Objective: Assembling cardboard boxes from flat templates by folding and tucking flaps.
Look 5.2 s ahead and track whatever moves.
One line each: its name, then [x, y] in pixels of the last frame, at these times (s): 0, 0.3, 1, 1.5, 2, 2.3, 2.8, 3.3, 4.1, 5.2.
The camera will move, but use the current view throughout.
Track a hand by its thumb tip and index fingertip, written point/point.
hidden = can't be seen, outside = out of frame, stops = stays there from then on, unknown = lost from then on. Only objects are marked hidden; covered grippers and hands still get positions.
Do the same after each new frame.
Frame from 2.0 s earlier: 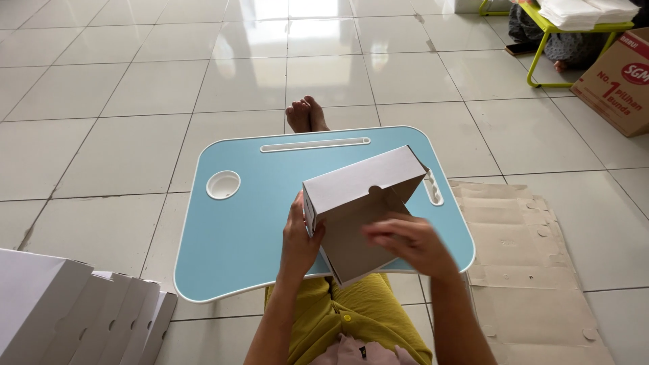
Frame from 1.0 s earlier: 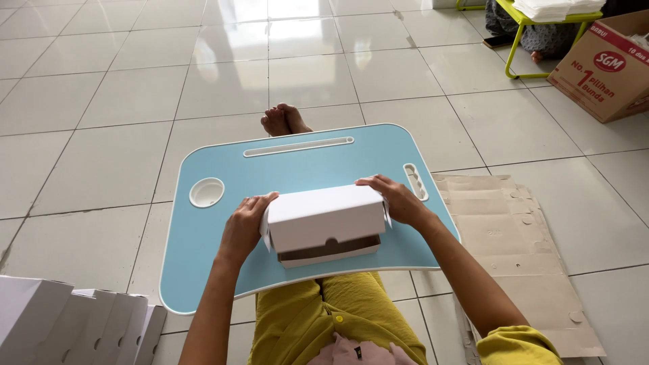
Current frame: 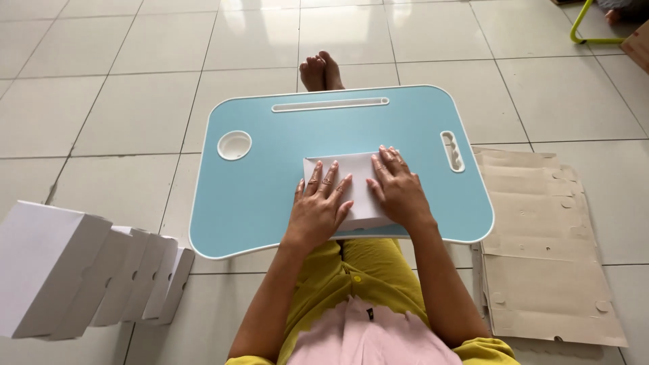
white cardboard box: [350, 191] [357, 188] [135, 205] outside outside stops
flat cardboard box template: [542, 243] [542, 243] [542, 243] [542, 243] [542, 243] [542, 243] [542, 243] [520, 222] [520, 226] [513, 222]
left hand: [352, 203]/[350, 179] [333, 196]/[325, 172] [114, 256]/[46, 252] outside [144, 224]/[119, 201] [229, 196]/[208, 180] [353, 156]/[338, 133] [389, 156]/[379, 132] [381, 155]/[372, 131] [381, 154]/[375, 130]
right hand: [368, 182]/[374, 158] [392, 174]/[387, 163] [213, 209]/[195, 162] [34, 210]/[14, 187] [187, 195]/[180, 171] [252, 176]/[259, 156] [454, 174]/[468, 169] [452, 232]/[478, 220] [514, 220]/[513, 221] [478, 231]/[474, 224]

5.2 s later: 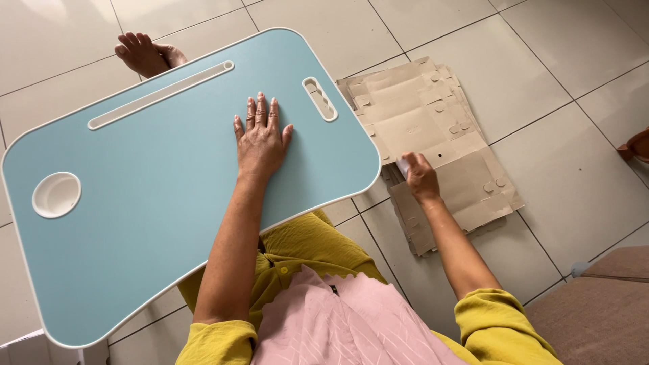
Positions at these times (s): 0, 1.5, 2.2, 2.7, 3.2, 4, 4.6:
flat cardboard box template: [436, 147] [288, 102] [220, 164] [218, 174] [207, 176] [191, 180] [198, 175]
left hand: [291, 126]/[274, 101] [163, 138]/[188, 125] [160, 244]/[150, 229] [210, 285]/[197, 252] [196, 277]/[176, 263] [271, 255]/[257, 219] [235, 267]/[190, 245]
right hand: [409, 164]/[403, 158] [304, 110]/[281, 109] [335, 133]/[310, 130] [316, 243]/[287, 215] [322, 194]/[321, 172] [235, 285]/[227, 238] [288, 236]/[298, 188]

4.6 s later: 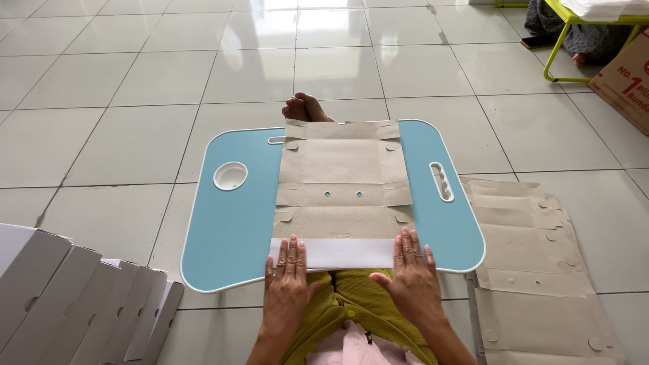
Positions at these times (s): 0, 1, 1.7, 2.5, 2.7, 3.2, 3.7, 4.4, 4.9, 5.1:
flat cardboard box template: [343, 196] [346, 218] [343, 207] [342, 207] [341, 208] [342, 211] [347, 218] [344, 208] stops
left hand: [320, 282]/[301, 246] [296, 290]/[298, 276] [327, 219]/[323, 190] [358, 237]/[354, 212] [357, 236]/[355, 212] [358, 236]/[356, 211] [349, 219]/[345, 193] [335, 188]/[319, 168] [309, 188]/[305, 163] [308, 191]/[304, 165]
right hand: [376, 275]/[400, 238] [423, 281]/[417, 269] [399, 199]/[412, 177] [333, 179]/[340, 160] [333, 160]/[340, 147] [336, 165]/[347, 167] [344, 184]/[342, 182] [350, 173]/[345, 172] [291, 186]/[294, 173] [291, 182]/[300, 166]

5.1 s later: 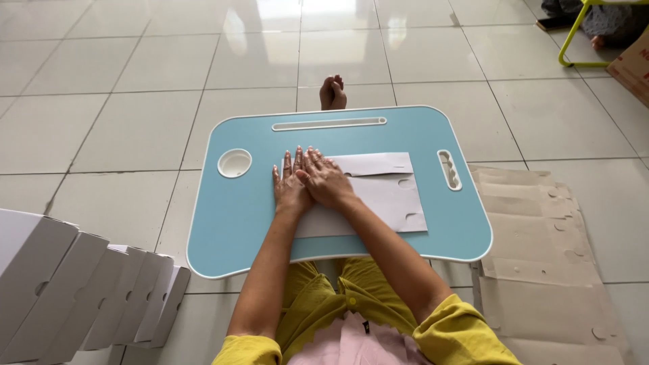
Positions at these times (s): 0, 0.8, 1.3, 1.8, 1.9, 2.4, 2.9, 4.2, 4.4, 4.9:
left hand: [312, 180]/[308, 154] [332, 177]/[321, 152] [344, 176]/[342, 157] [303, 176]/[302, 157] [301, 176]/[300, 157] [335, 179]/[331, 154] [316, 180]/[314, 159] [308, 182]/[304, 158] [355, 200]/[356, 177] [316, 205]/[313, 182]
right hand: [295, 171]/[304, 155] [380, 163]/[395, 144] [383, 162]/[395, 145] [326, 176]/[330, 153] [318, 176]/[326, 156] [377, 164]/[392, 147] [378, 164]/[392, 148] [391, 161]/[404, 145] [391, 160]/[403, 145] [380, 166]/[388, 143]

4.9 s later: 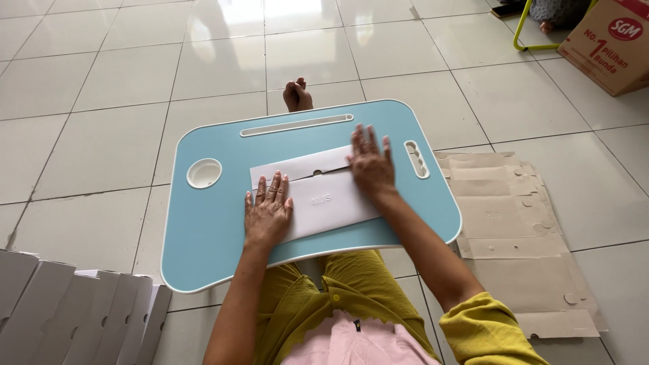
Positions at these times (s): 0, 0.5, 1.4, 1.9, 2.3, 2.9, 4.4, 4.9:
flat cardboard box template: [319, 193] [324, 190] [318, 177] [314, 179] [315, 176] [314, 148] [324, 187] [325, 187]
left hand: [289, 200]/[285, 178] [291, 198]/[287, 176] [295, 188]/[288, 166] [292, 194]/[278, 168] [296, 196]/[283, 163] [279, 178]/[278, 185] [285, 258]/[267, 223] [275, 261]/[276, 255]
right hand: [349, 157]/[355, 133] [330, 194]/[333, 169] [357, 171]/[368, 150] [358, 172]/[353, 160] [347, 170]/[347, 152] [368, 166]/[368, 164] [388, 241]/[393, 207] [405, 245]/[398, 237]

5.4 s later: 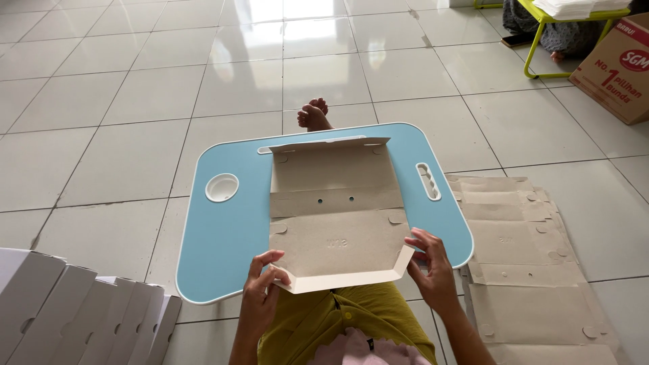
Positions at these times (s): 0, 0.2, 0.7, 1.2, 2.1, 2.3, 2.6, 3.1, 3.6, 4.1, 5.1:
left hand: [278, 286]/[286, 289] [283, 275]/[290, 260] [304, 288]/[315, 262] [318, 287]/[345, 261] [335, 292]/[366, 262] [335, 293]/[366, 262] [336, 295]/[367, 263] [262, 249]/[256, 230] [271, 231]/[261, 212] [316, 230]/[318, 221] [317, 233]/[319, 220]
right hand: [402, 260]/[412, 233] [413, 271]/[427, 244] [390, 275]/[387, 251] [385, 279]/[376, 271] [409, 225]/[404, 206] [399, 218]/[393, 201] [356, 227]/[357, 207] [356, 230]/[359, 209] [354, 229]/[354, 210] [354, 230]/[353, 211] [339, 213]/[347, 188]

